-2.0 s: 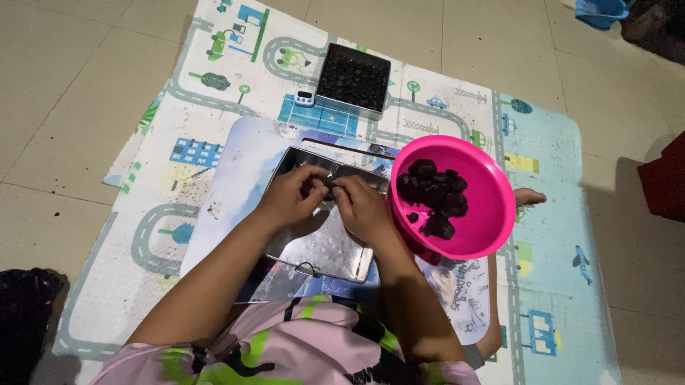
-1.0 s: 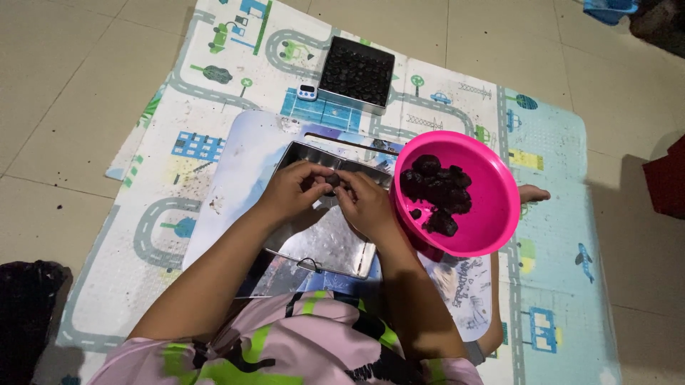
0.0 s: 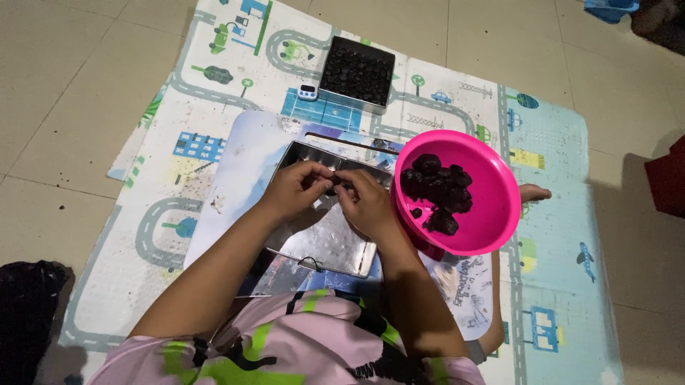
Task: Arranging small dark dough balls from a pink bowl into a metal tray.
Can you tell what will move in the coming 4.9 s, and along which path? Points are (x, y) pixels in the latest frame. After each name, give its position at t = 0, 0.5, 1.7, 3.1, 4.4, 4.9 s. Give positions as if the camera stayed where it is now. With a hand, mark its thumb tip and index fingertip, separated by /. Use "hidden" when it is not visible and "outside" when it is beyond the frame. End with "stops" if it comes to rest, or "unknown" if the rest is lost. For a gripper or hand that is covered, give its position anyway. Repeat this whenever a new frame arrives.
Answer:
left hand: (328, 187)/(328, 177) (327, 187)/(327, 180) (331, 194)/(332, 185) (333, 198)/(335, 193) (332, 198)/(335, 195) (326, 202)/(334, 174)
right hand: (339, 189)/(336, 175) (338, 191)/(340, 178) (334, 198)/(333, 191) (335, 206)/(341, 208) (333, 201)/(338, 203) (337, 190)/(337, 197)

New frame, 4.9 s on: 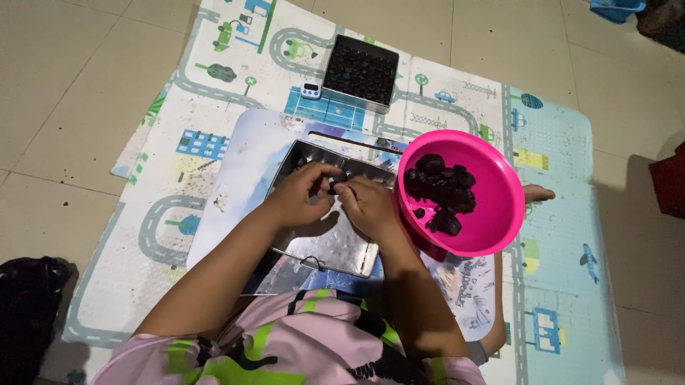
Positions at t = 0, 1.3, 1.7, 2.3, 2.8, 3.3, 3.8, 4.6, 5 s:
left hand: (328, 202)/(337, 173) (331, 191)/(329, 185) (328, 183)/(326, 184) (330, 185)/(328, 179) (329, 184)/(332, 174) (329, 180)/(333, 174) (330, 178)/(333, 171) (329, 180)/(331, 170) (332, 191)/(329, 182)
right hand: (339, 190)/(339, 197) (343, 188)/(337, 192) (341, 190)/(340, 192) (343, 187)/(342, 182) (344, 186)/(343, 182) (345, 186)/(341, 178) (343, 186)/(342, 176) (343, 186)/(342, 182) (350, 182)/(346, 177)

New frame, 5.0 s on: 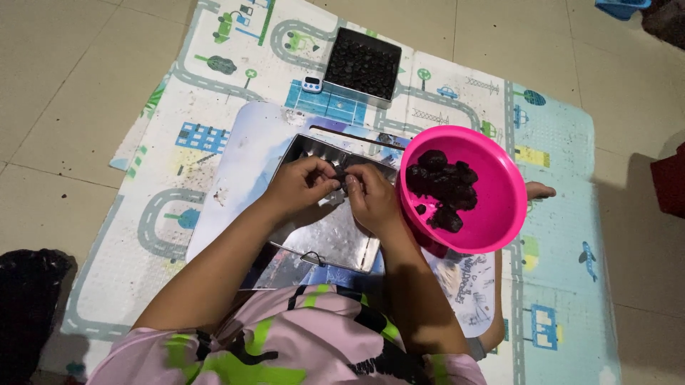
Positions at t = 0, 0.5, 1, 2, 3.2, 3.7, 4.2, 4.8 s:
left hand: (333, 188)/(330, 179) (332, 183)/(331, 178) (331, 180)/(334, 174) (332, 182)/(337, 165) (332, 181)/(334, 172) (333, 183)/(335, 174) (330, 177)/(335, 165) (332, 179)/(335, 164)

